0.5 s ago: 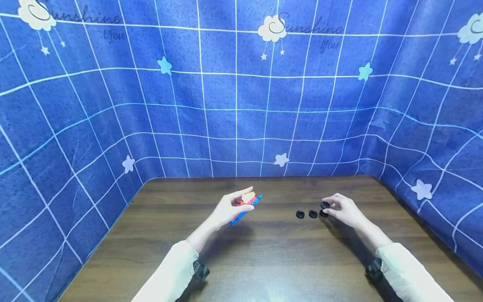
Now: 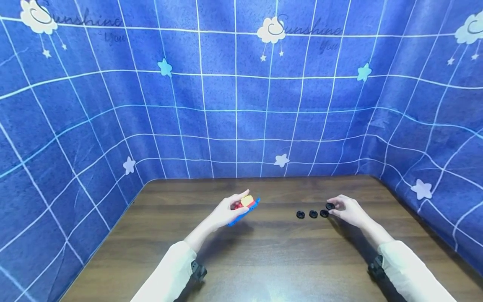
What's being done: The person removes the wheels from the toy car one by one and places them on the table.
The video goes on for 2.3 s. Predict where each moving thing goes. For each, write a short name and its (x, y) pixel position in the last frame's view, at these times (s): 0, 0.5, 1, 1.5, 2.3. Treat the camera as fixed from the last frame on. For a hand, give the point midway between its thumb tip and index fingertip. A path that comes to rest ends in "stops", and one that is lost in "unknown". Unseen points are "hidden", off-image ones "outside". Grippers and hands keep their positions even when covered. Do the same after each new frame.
red, yellow and blue toy car: (244, 208) (248, 212) (247, 214) (248, 218) (252, 225)
left hand: (244, 200) (248, 208) (246, 211) (245, 213) (249, 222)

